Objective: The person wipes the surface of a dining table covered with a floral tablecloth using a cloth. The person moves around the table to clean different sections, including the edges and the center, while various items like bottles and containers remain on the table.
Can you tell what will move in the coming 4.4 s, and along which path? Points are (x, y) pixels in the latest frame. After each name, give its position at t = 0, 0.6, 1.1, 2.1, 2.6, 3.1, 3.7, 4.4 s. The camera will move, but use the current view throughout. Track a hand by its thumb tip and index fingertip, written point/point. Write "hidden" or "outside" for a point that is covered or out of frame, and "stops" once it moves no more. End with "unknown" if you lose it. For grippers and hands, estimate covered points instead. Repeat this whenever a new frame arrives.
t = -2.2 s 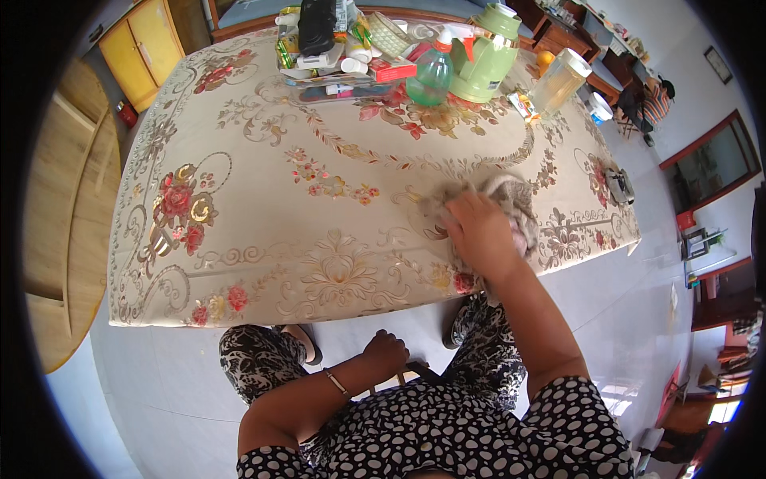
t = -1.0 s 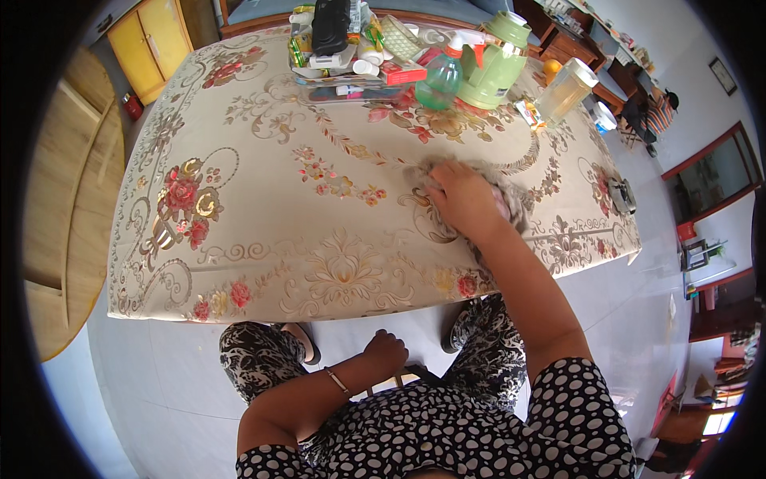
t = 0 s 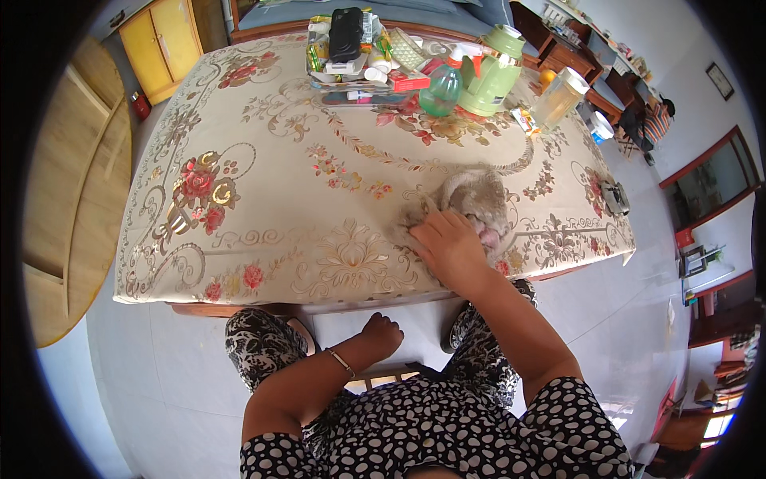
gray-brown wiping cloth: (464, 210) (365, 246) (334, 191) (556, 183) (562, 227) (402, 211) (395, 168) (447, 182)
right hand: (418, 248)/(419, 232) (362, 284)/(363, 223) (307, 180)/(321, 155) (546, 180)/(558, 169) (549, 236)/(560, 220) (374, 261)/(368, 221) (379, 181)/(380, 159) (417, 183)/(417, 164)

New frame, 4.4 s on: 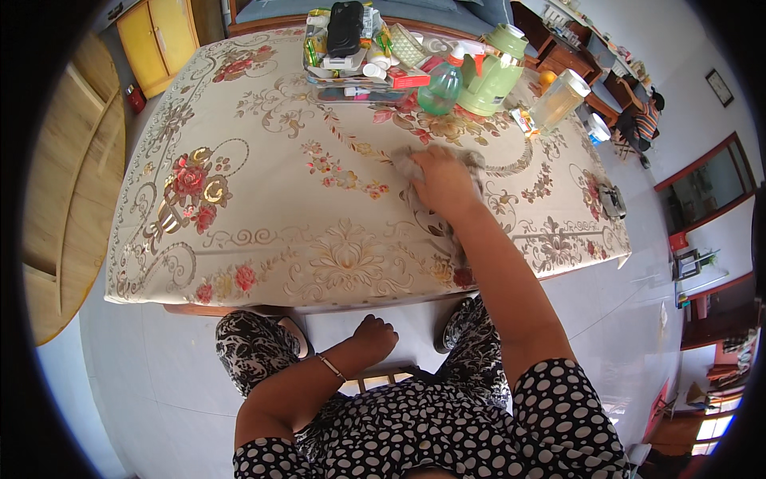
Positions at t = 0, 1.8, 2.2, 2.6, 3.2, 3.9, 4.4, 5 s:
gray-brown wiping cloth: (443, 182) (426, 191) (436, 141) (443, 187) (436, 182) (426, 167) (428, 232) (422, 160)
left hand: (385, 351)/(382, 342) (386, 356)/(383, 354) stops
right hand: (413, 182)/(412, 162) (404, 200)/(401, 184) (414, 152)/(419, 137) (421, 195)/(423, 177) (412, 190)/(414, 171) (399, 173)/(404, 156) (403, 253)/(401, 232) (397, 168)/(401, 151)

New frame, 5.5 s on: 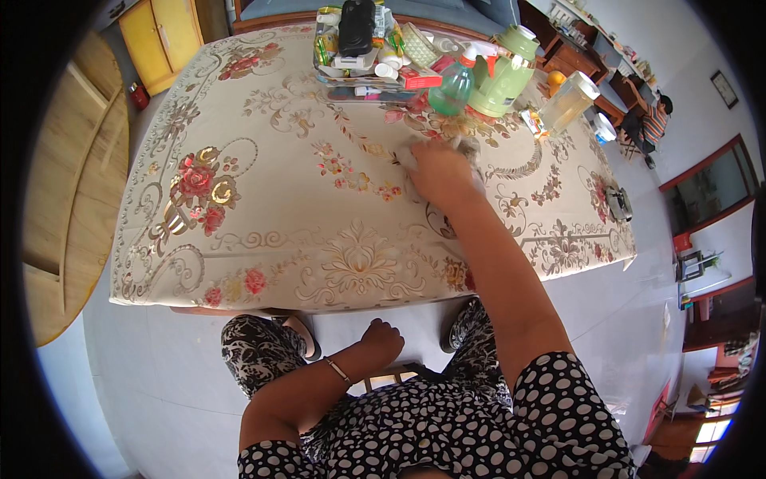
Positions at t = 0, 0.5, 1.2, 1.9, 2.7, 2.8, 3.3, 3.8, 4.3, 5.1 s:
gray-brown wiping cloth: (440, 165) (443, 168) (557, 212) (351, 189) (487, 147) (512, 156) (567, 206) (480, 215) (262, 258) (493, 170)
left hand: (391, 350)/(388, 347) (395, 357)/(392, 354) (392, 352)/(390, 344) (391, 351)/(388, 343) (387, 354)/(385, 345) (387, 355)/(385, 344) (387, 357)/(386, 346) (391, 355)/(389, 346) (406, 320)/(413, 304) (383, 346)/(380, 337)
right hand: (414, 171)/(418, 154) (406, 176)/(411, 156) (544, 195)/(556, 185) (311, 225)/(299, 198) (470, 152)/(473, 133) (501, 156)/(506, 140) (559, 198)/(571, 188) (463, 239)/(465, 206) (251, 304)/(231, 276) (477, 175)/(486, 154)

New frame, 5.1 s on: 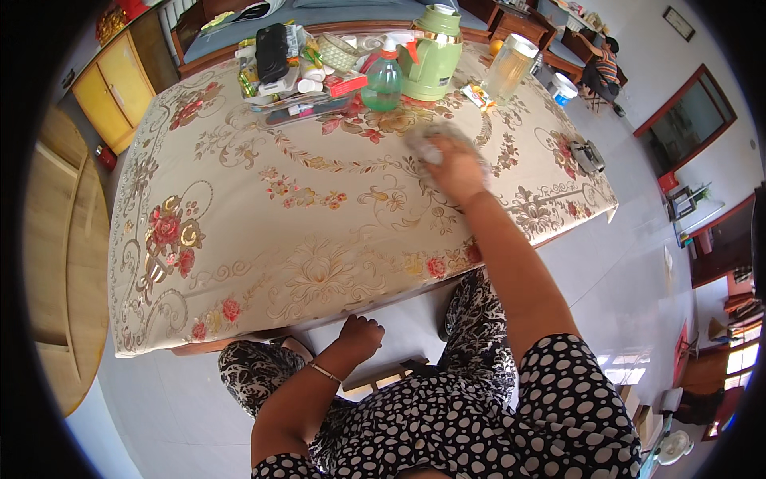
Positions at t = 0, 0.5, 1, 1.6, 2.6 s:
gray-brown wiping cloth: (443, 152) (552, 189) (443, 137) (447, 123) (289, 195)
right hand: (428, 161)/(432, 138) (539, 175)/(552, 168) (424, 144)/(428, 123) (423, 127)/(435, 110) (268, 227)/(253, 203)

